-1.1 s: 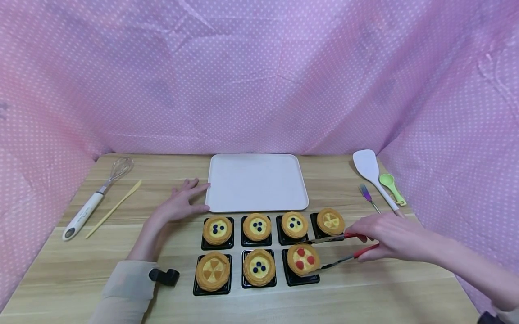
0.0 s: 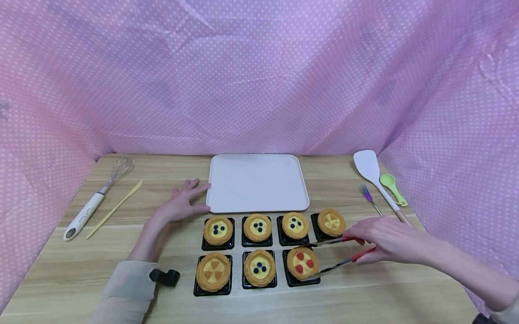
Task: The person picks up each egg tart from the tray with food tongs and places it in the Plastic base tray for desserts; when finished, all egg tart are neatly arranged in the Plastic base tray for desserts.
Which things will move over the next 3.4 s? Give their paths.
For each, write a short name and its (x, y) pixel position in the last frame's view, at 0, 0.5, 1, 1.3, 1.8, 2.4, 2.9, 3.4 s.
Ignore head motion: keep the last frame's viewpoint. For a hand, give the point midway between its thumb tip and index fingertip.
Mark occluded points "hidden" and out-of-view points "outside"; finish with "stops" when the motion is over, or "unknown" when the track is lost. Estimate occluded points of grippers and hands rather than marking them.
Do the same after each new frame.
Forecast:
metal food tongs with red handles: (341, 251) (341, 252) (341, 252) (341, 253) (341, 254) (329, 213) (319, 178) hidden
right hand: (348, 257) (348, 258) (349, 258) (349, 258) (348, 258) (336, 218) (329, 187) unknown

